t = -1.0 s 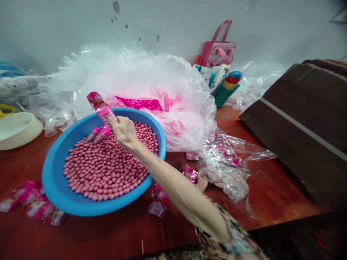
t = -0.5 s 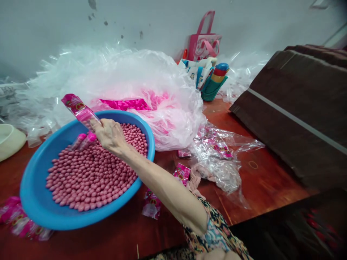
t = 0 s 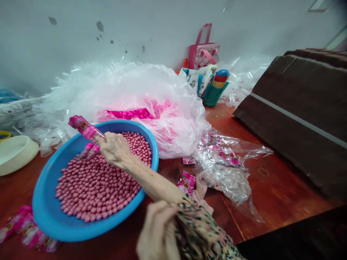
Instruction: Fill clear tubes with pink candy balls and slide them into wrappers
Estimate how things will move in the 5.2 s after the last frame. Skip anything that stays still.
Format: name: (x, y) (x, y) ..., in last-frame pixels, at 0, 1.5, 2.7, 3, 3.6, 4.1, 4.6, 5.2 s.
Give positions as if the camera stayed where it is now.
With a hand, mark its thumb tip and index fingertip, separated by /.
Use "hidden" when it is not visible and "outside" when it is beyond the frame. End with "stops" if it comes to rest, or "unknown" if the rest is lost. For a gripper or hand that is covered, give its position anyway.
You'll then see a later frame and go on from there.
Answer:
pink printed candy wrapper: (85, 128) (60, 181) (93, 174) (94, 174) (104, 167) (106, 164) (119, 158) (101, 162)
clear candy tube with pink cap: (98, 137) (88, 194) (93, 194) (96, 197) (98, 191) (101, 182) (107, 185) (100, 181)
left hand: (172, 215)/(177, 209) (82, 188)/(90, 185) (93, 188)/(98, 181) (88, 188)/(93, 183) (105, 186)/(98, 175) (104, 179)/(113, 182) (116, 180)/(121, 182) (104, 180)/(113, 180)
right hand: (94, 137)/(102, 144) (90, 198)/(87, 197) (99, 183)/(94, 195) (101, 188)/(95, 192) (97, 176)/(105, 186) (98, 175)/(106, 186) (100, 168)/(110, 171) (92, 174)/(99, 183)

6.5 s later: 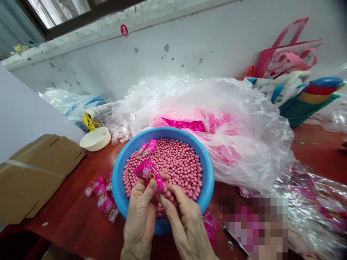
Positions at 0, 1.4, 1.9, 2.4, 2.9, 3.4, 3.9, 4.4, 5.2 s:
pink printed candy wrapper: (150, 174) (152, 189) (159, 180) (163, 176) (166, 177) (158, 176) (156, 171) (151, 180) (149, 190)
clear candy tube with pink cap: (165, 192) (166, 208) (169, 201) (170, 197) (175, 196) (168, 193) (165, 196) (167, 203) (164, 199)
left hand: (157, 177)/(161, 173) (166, 203)/(171, 205) (162, 190)/(161, 183) (161, 187)/(156, 185) (167, 192)/(163, 187) (159, 184)/(159, 191) (148, 180)/(152, 177) (160, 189)/(154, 181) (146, 174)/(146, 174)
right hand: (165, 199)/(161, 186) (168, 216)/(160, 190) (169, 208)/(175, 183) (172, 206)/(179, 179) (174, 203)/(177, 179) (168, 202)/(170, 177) (166, 185)/(162, 171) (170, 196)/(159, 180) (162, 203)/(152, 184)

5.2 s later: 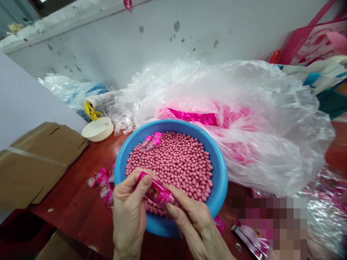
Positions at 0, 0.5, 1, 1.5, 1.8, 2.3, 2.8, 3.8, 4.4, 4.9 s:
pink printed candy wrapper: (155, 191) (156, 194) (158, 195) (161, 194) (162, 192) (165, 178) (160, 171) (153, 173) (150, 167) (157, 166)
clear candy tube with pink cap: (171, 202) (170, 207) (172, 207) (174, 208) (175, 206) (181, 196) (176, 194) (169, 193) (164, 189) (169, 190)
left hand: (152, 173)/(151, 173) (152, 175)/(152, 173) (152, 174)/(154, 175) (155, 174)/(156, 175) (157, 170)/(159, 175) (149, 164)/(146, 162) (167, 178)/(164, 180) (168, 179)/(176, 177) (157, 172)/(168, 173) (161, 177)/(173, 175)
right hand: (169, 206)/(158, 183) (171, 208)/(161, 179) (174, 211)/(165, 189) (175, 211)/(160, 185) (179, 207)/(167, 184) (182, 193)/(172, 192) (171, 201)/(167, 191) unknown

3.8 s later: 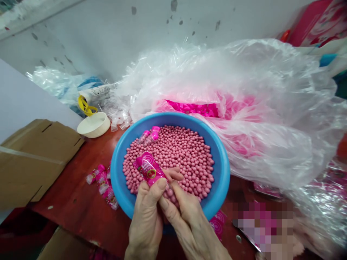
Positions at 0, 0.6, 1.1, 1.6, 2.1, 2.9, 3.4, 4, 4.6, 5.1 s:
pink printed candy wrapper: (150, 170) (147, 164) (154, 163) (154, 166) (163, 166) (155, 172) (64, 208) (95, 190) stops
clear candy tube with pink cap: (167, 191) (163, 186) (167, 187) (168, 189) (174, 183) (167, 187) (77, 218) (99, 196) stops
left hand: (166, 176)/(174, 174) (154, 169)/(166, 169) (158, 174)/(171, 172) (157, 177)/(170, 178) (165, 174)/(182, 176) (157, 173)/(172, 171) (75, 209)/(77, 207) unknown

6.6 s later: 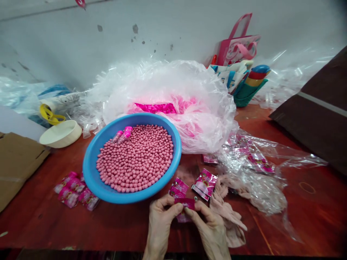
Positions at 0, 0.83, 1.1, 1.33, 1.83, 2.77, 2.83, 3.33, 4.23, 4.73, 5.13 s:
pink printed candy wrapper: (184, 206) (190, 214) (185, 215) (153, 190) (109, 159) (100, 158) (101, 158) (105, 156) (115, 155) stops
clear candy tube with pink cap: (125, 136) (125, 136) (125, 136) (125, 136) (127, 136) (145, 154) (145, 155) (130, 170) (139, 174) (137, 170) (136, 169)
left hand: (184, 203)/(184, 207) (197, 214)/(192, 219) (202, 223)/(189, 220) (157, 189)/(152, 188) (109, 154)/(107, 152) (99, 156)/(99, 157) (99, 155)/(99, 156) (101, 154)/(104, 154) (127, 157)/(119, 148) (125, 158)/(126, 152) (122, 158)/(123, 152)
right hand: (186, 206)/(187, 215) (196, 232)/(198, 220) unknown

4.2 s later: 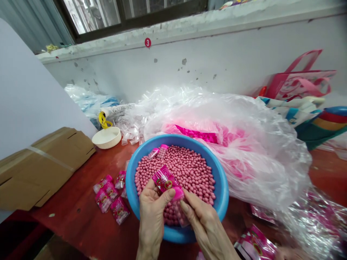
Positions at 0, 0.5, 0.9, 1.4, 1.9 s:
clear candy tube with pink cap: (181, 208) (181, 202) (179, 200) stops
left hand: (176, 187)/(167, 173) (177, 188)/(174, 180) stops
right hand: (181, 200)/(171, 192) (183, 204)/(176, 185) (182, 201)/(182, 176) (176, 211)/(180, 183) (178, 210)/(181, 182)

